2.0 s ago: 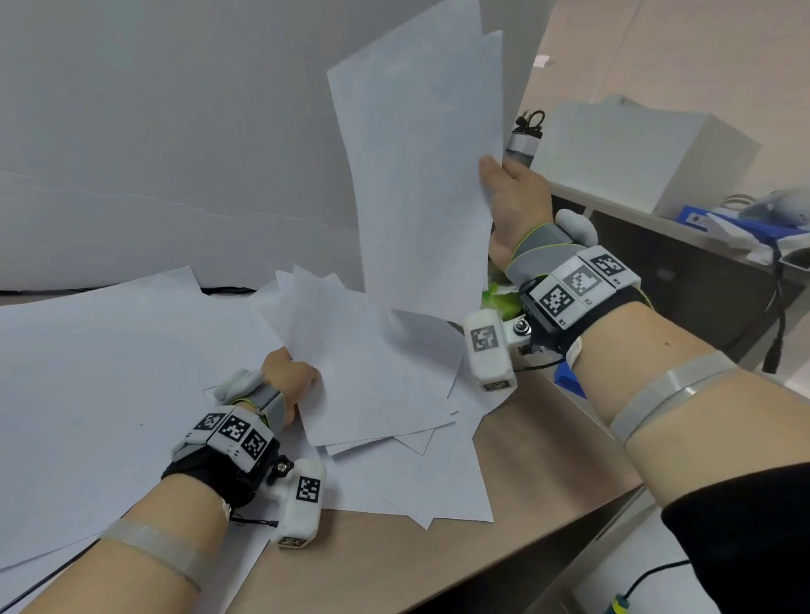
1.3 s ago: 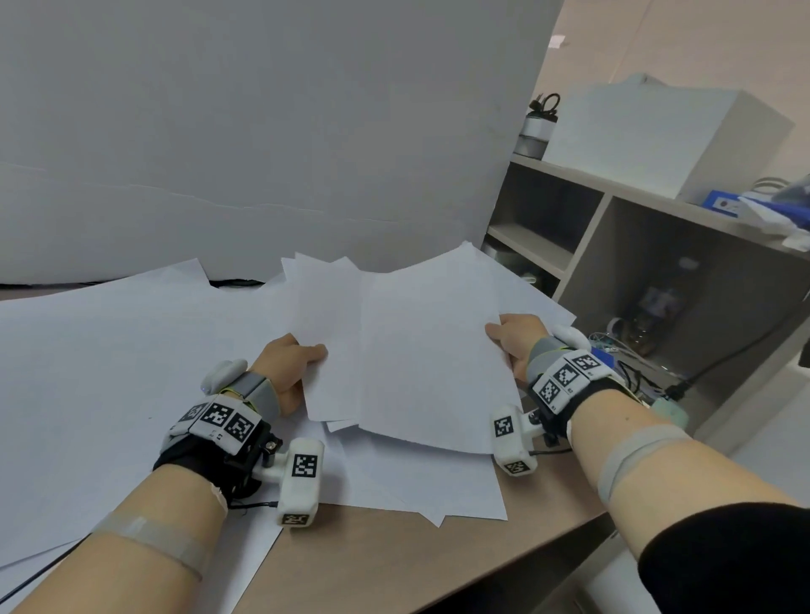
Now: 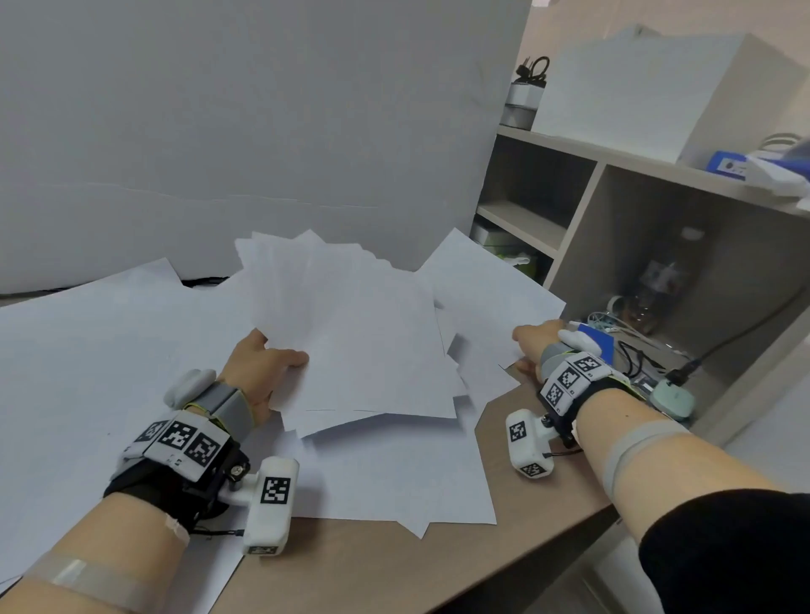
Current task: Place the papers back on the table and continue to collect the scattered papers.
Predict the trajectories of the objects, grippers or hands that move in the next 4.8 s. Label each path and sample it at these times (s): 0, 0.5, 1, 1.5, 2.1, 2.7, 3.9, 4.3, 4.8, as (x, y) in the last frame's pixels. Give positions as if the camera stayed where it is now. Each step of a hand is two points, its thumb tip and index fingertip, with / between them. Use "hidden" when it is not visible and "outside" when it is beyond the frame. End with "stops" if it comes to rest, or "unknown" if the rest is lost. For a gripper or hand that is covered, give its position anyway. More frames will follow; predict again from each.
stack of white papers: (352, 329) (342, 328) (320, 319) (316, 324) (324, 329) (342, 341) (318, 351) (329, 354) (341, 354)
few white paper sheets: (491, 301) (487, 304) (483, 332) (455, 336) (444, 276) (375, 212) (270, 383) hidden hidden
left hand: (307, 359)/(299, 337) (298, 354)/(291, 329) (290, 343)/(269, 331) (282, 352)/(269, 336) (285, 353)/(269, 338) (290, 363)/(279, 354) (223, 300)/(278, 327) (257, 363)/(265, 358) (282, 370)/(275, 368)
right hand: (515, 339)/(530, 332) (514, 332)/(524, 339) (499, 341)/(513, 337) (474, 354)/(488, 345) (493, 238)/(490, 244) (418, 128)/(422, 143) (358, 395)/(369, 376) (401, 312)/(423, 328) (405, 329)/(421, 348)

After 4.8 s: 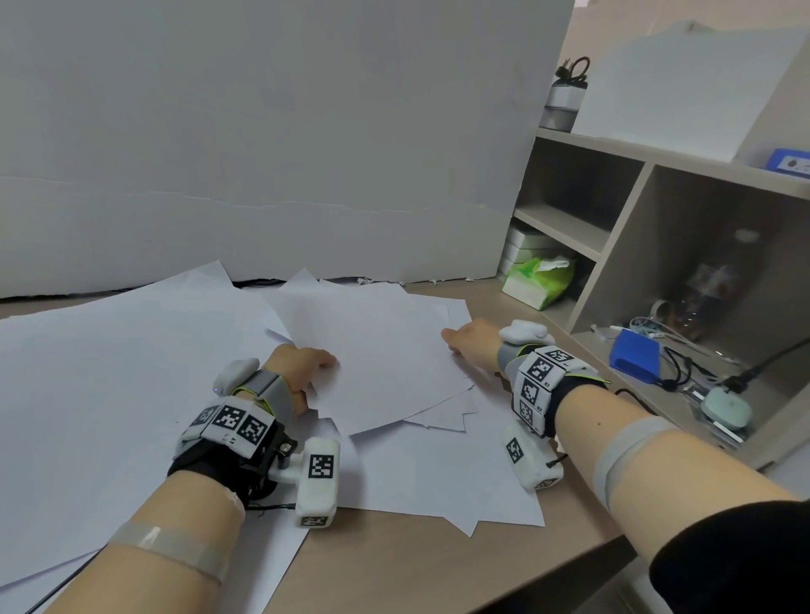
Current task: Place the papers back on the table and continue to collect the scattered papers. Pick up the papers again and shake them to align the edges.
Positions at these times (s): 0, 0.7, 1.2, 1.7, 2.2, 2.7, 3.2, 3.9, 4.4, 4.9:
stack of white papers: (383, 354) (288, 277) (150, 208) (109, 188) (133, 195) (127, 212) (132, 208) (69, 189) (144, 207) (148, 230)
left hand: (330, 368)/(322, 366) (223, 318)/(223, 289) (74, 267)/(57, 233) (54, 278)/(45, 252) (55, 238)/(26, 208) (37, 231)/outside (52, 229)/(18, 182) outside (27, 263)/outside (2, 264)/outside
right hand: (445, 332)/(460, 350) (398, 278)/(402, 285) (269, 234)/(275, 227) (231, 217)/(234, 204) (227, 230)/(226, 219) (221, 232)/(232, 223) (216, 235)/(238, 230) (226, 242)/(274, 239) (243, 246)/(247, 231) (257, 238)/(253, 223)

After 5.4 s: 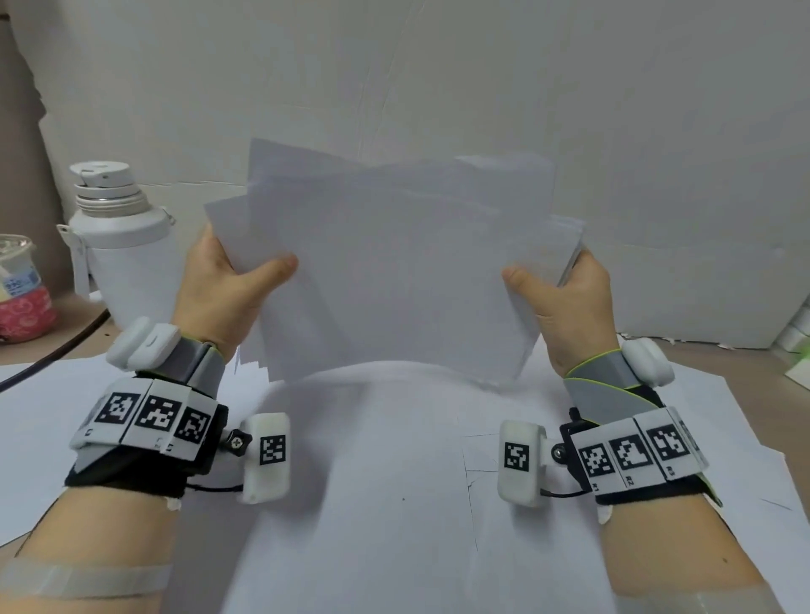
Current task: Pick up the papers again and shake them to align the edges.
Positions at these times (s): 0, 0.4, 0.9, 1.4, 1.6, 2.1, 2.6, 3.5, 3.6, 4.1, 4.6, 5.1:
stack of white papers: (399, 266) (397, 279) (402, 299) (405, 301) (405, 306) (409, 312) (405, 313) (411, 295) (410, 302) (411, 312) (412, 309) (417, 301)
left hand: (293, 261)/(272, 217) (284, 275)/(272, 234) (305, 268)/(277, 249) (307, 272)/(279, 246) (306, 279)/(288, 254) (306, 254)/(307, 207) (291, 248)/(295, 207) (303, 273)/(297, 258) (300, 276)/(288, 260) (316, 273)/(263, 204) (312, 280)/(312, 275) (307, 294)/(314, 278)
right hand: (506, 273)/(525, 247) (500, 283)/(510, 270) (503, 297)/(499, 275) (507, 291)/(513, 269) (512, 286)/(535, 248) (519, 271)/(546, 203) (518, 278)/(541, 197) (518, 307)/(510, 287) (518, 308)/(509, 289) (519, 294)/(540, 253) (512, 309)/(506, 288) (512, 325)/(507, 305)

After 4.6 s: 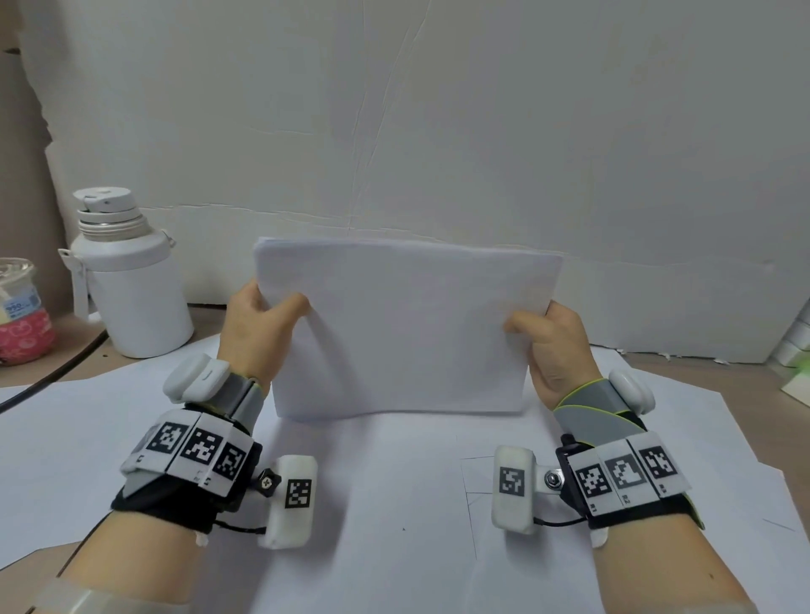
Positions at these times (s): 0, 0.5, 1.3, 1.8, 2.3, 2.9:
stack of white papers: (405, 329) (409, 321) (409, 319) (429, 260) (402, 240) (323, 231)
left hand: (305, 302)/(306, 297) (301, 316)/(308, 300) (318, 351)/(320, 327) (304, 316)/(293, 294) (341, 296)/(335, 304) (335, 319)/(327, 324)
right hand: (504, 328)/(497, 308) (505, 344)/(499, 325) (495, 355)/(499, 351) (503, 323)/(501, 321) (472, 323)/(467, 309) (447, 356)/(444, 347)

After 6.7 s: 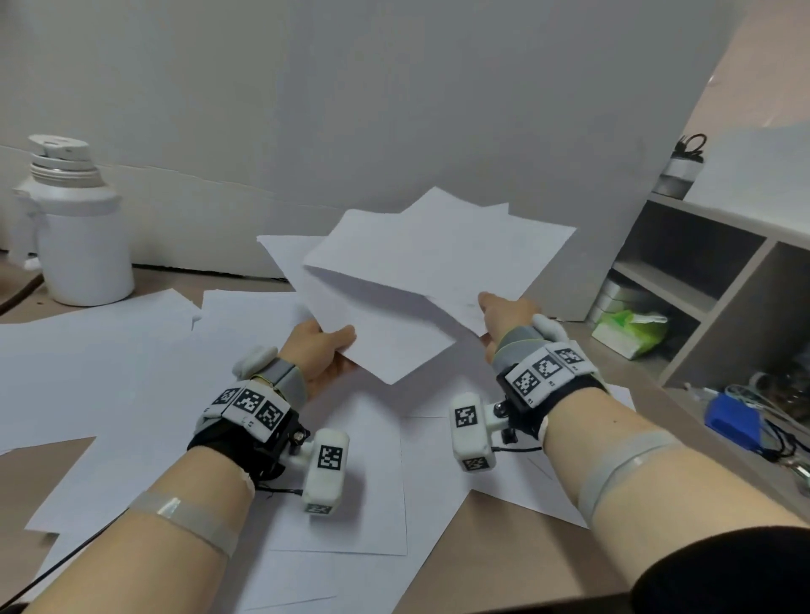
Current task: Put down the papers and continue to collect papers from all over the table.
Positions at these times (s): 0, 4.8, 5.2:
stack of white papers: (367, 310) (379, 368) (367, 352)
left hand: (351, 336)/(355, 323) (344, 377)/(334, 375) unknown
right hand: (478, 303)/(493, 305) (446, 381)/(446, 384) (487, 379)/(489, 393)

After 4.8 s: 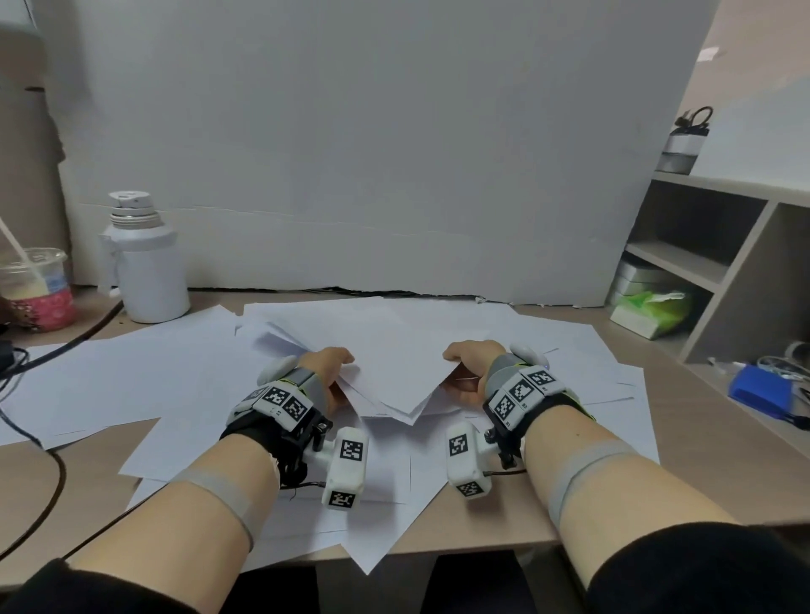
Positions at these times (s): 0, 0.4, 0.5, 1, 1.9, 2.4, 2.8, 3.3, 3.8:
stack of white papers: (386, 354) (376, 342) (374, 339) (417, 286) (409, 314) (414, 309) (402, 312) (404, 312) (415, 309)
few white paper sheets: (563, 348) (563, 348) (563, 348) (563, 348) (493, 321) (501, 342) (493, 322) (499, 325) (535, 281)
right hand: (446, 362)/(446, 364) (485, 358)/(488, 371) (505, 360)/(507, 369) (556, 345)/(586, 349) (510, 351)/(554, 343) (523, 377)/(556, 369) (529, 360)/(563, 346) (520, 359)/(558, 356) (581, 308)/(579, 310)

